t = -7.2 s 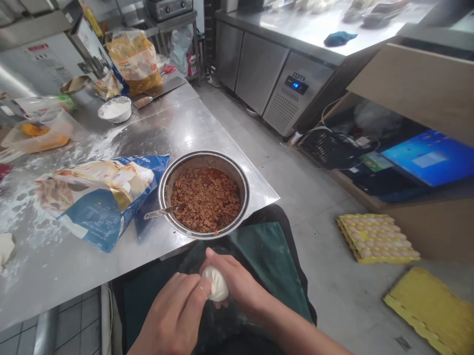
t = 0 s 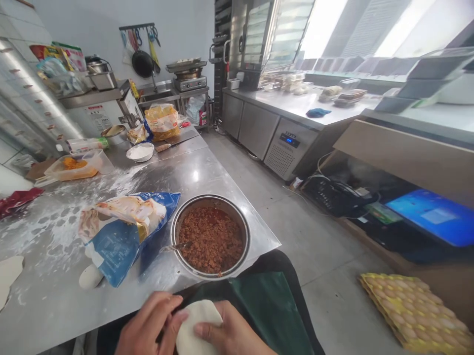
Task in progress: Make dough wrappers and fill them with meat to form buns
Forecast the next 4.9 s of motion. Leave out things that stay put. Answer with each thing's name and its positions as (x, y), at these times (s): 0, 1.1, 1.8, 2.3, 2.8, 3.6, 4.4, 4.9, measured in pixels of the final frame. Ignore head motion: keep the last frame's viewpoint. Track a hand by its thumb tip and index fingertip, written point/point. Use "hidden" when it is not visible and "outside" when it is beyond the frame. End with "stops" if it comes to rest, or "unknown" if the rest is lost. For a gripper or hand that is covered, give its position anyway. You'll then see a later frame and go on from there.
white dough wrapper / bun: (199, 328) (294, 297) (268, 252) (254, 249) (252, 248) (287, 250) (271, 246) (261, 250)
portion of minced meat filling: hidden hidden (228, 231) (252, 249) (252, 246) (286, 247) (271, 244) (262, 248)
left hand: (175, 305)/(180, 296) (221, 261)/(227, 252) (230, 236)/(241, 238) (245, 246)/(257, 248) (238, 247)/(248, 259) (234, 259)/(241, 246) (238, 233)/(249, 234) (253, 251)/(266, 256)
right hand: (197, 327)/(196, 331) (304, 271)/(275, 260) (285, 230)/(261, 222) (264, 224)/(246, 219) (263, 223)/(243, 219) (295, 233)/(283, 218) (280, 224)/(267, 218) (266, 225)/(253, 222)

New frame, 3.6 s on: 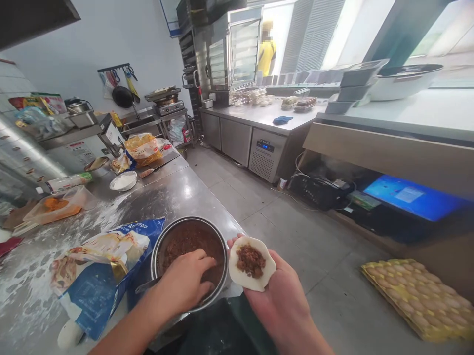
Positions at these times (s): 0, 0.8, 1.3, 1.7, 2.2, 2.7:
white dough wrapper / bun: (251, 263) (235, 263) (224, 269) (217, 267) (219, 267) (224, 270)
portion of minced meat filling: (250, 261) (235, 261) (224, 267) (218, 264) (219, 264) hidden
left hand: (209, 281)/(216, 266) (202, 256)/(213, 255) (216, 272)/(228, 275) (192, 257)/(209, 257) (189, 261)/(201, 264) (219, 276)/(235, 266)
right hand: (255, 246)/(246, 232) (241, 239)/(230, 235) (228, 242)/(217, 242) (228, 240)/(215, 237) stops

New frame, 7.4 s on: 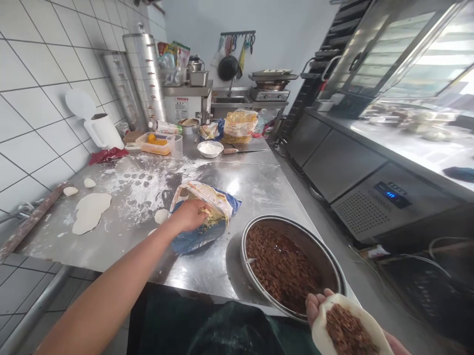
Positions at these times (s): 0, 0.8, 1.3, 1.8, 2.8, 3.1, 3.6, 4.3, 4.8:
white dough wrapper / bun: hidden hidden (264, 335) (234, 302) (251, 323) (249, 330) outside outside outside
portion of minced meat filling: hidden hidden (263, 334) (235, 300) (249, 321) (246, 326) (261, 344) (265, 354) outside
pinch of shredded cheese: hidden hidden (205, 224) (209, 242) (246, 319) (248, 330) (270, 346) (264, 352) outside
left hand: (207, 214)/(209, 215) (208, 219)/(211, 218) (206, 226)/(210, 224) (215, 246)/(218, 243) (239, 310)/(246, 322) (235, 300)/(241, 294) (248, 324)/(257, 324) (242, 345)/(261, 341) (242, 337)/(251, 345)

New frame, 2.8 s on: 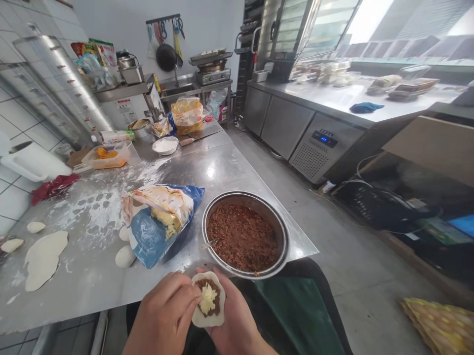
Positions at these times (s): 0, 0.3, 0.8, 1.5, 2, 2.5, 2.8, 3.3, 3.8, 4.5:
white dough wrapper / bun: (208, 300) (211, 306) (224, 322) (230, 333) (234, 332) (231, 330) (233, 335) (236, 324) (237, 323) (236, 318)
portion of minced meat filling: (210, 298) (211, 303) (219, 314) (227, 321) (233, 325) hidden hidden hidden hidden hidden
pinch of shredded cheese: (207, 298) (213, 305) (226, 312) (227, 319) (227, 323) (229, 320) (230, 318) (232, 314) hidden hidden
left hand: (193, 295)/(201, 302) (192, 286)/(199, 277) (212, 300)/(220, 297) (214, 320)/(229, 308) (212, 313)/(221, 316) (213, 317)/(225, 316) (216, 323)/(229, 321) (218, 315)/(229, 302) (220, 316)/(231, 315) (221, 314)/(233, 300)
right hand: (212, 268)/(202, 271) (217, 270)/(201, 273) (223, 316)/(210, 298) (216, 318)/(219, 326) (227, 326)/(217, 313) (223, 311)/(219, 318) (221, 323)/(221, 327) (231, 315)/(222, 311) (226, 309)/(224, 314) (233, 311)/(224, 310)

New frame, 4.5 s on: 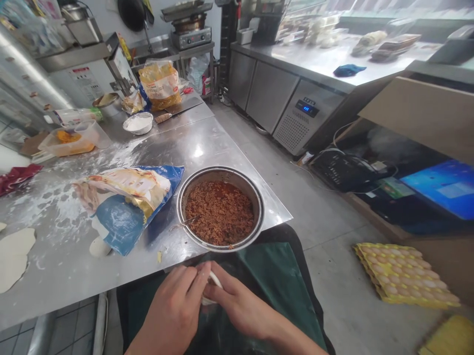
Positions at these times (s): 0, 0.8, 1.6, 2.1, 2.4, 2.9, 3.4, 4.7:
left hand: (198, 286)/(209, 272) (199, 290)/(208, 288) (196, 291)/(211, 274) (199, 292)/(211, 282) (198, 291)/(208, 286) (196, 296)/(210, 286) (195, 300)/(209, 286) (197, 307)/(208, 300)
right hand: (206, 283)/(199, 283) (206, 283)/(201, 284) (204, 287)/(197, 282) (208, 255)/(198, 282) (207, 259)/(199, 285) (208, 259)/(194, 284) (207, 256)/(200, 290) (201, 260)/(194, 294)

